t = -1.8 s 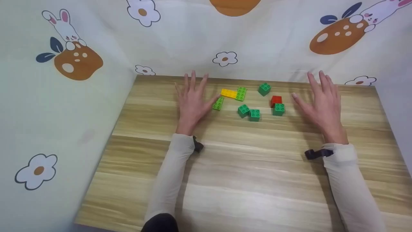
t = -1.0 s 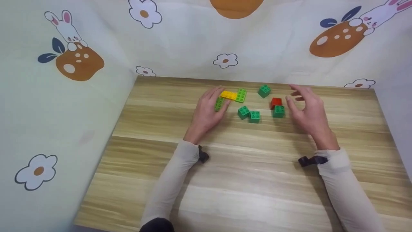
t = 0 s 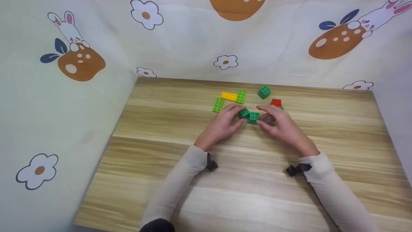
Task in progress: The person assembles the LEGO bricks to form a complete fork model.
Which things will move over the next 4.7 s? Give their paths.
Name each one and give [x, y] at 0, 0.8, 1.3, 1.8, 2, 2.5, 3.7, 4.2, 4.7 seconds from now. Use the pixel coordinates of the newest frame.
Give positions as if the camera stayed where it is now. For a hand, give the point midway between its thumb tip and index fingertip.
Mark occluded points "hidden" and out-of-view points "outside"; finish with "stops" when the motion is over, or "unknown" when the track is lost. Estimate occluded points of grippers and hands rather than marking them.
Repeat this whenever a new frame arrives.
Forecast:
green square brick: [244, 113] [244, 114] [244, 116] [247, 125] stops
left hand: [242, 116] [241, 117] [241, 116] [245, 120] [244, 124] stops
right hand: [255, 118] [253, 121] [255, 115] [251, 119] [250, 120] stops

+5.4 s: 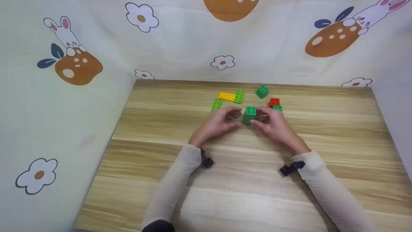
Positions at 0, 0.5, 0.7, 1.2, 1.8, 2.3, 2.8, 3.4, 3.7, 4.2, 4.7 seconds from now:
green square brick: [248, 120] [249, 110] [247, 111] [247, 111] [247, 111] [247, 111] [247, 111] [244, 112] stops
green square brick: [250, 113] [250, 103] [249, 104] [249, 103] [249, 103] [249, 103] [249, 103] [246, 105] stops
left hand: [238, 120] [226, 107] [225, 107] [222, 107] [218, 108] stops
right hand: [248, 119] [249, 108] [247, 109] [248, 108] [255, 93] [250, 92] [251, 101] [249, 101] [247, 98] stops

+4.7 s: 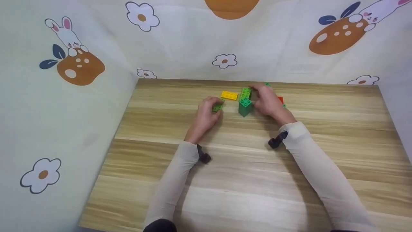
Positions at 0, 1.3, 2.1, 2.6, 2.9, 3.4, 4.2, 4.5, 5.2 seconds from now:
lime green flat plate: [218, 107] [219, 106] [226, 119] [234, 128] [236, 129] [236, 128] [239, 128] stops
lime green flat plate: [245, 94] [264, 108] [256, 126] [256, 132] [258, 134] [257, 131] stops
left hand: [220, 108] [219, 109] [223, 123] [231, 132] [232, 133] [233, 131] [236, 131] unknown
right hand: [247, 95] [264, 111] [256, 129] [254, 134] [256, 133] [263, 134] stops

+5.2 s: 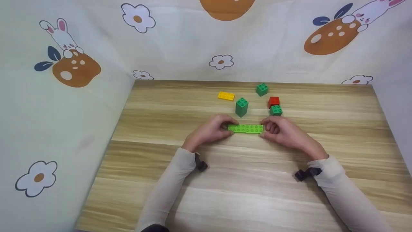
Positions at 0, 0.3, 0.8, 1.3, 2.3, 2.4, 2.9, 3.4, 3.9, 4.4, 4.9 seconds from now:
green square brick: [276, 111] [276, 111] [276, 111] [275, 111] [275, 113] [274, 113] [273, 114] [266, 119] [261, 126] stops
right hand: [258, 132] [260, 127] [270, 113] [276, 110] [273, 114] [273, 114] [271, 115] [264, 121] [259, 128] stops

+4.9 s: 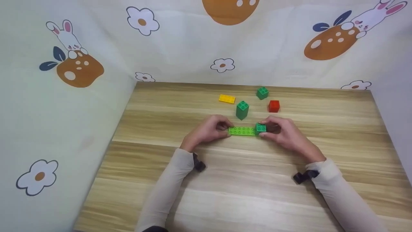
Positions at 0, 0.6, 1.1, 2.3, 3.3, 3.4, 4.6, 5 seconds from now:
red square brick: [274, 106] [274, 106] [274, 106] [274, 106] [274, 106] [274, 107] [260, 111] [252, 118]
right hand: [257, 133] [257, 134] [257, 133] [275, 111] [274, 106] [275, 107] [260, 111] [252, 120]

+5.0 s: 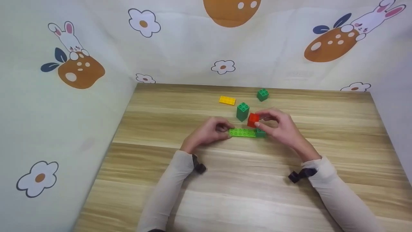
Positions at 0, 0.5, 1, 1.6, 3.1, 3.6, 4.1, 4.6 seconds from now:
red square brick: [253, 120] [251, 127] [250, 129] stops
right hand: [253, 121] [249, 128] [248, 130] [245, 132] stops

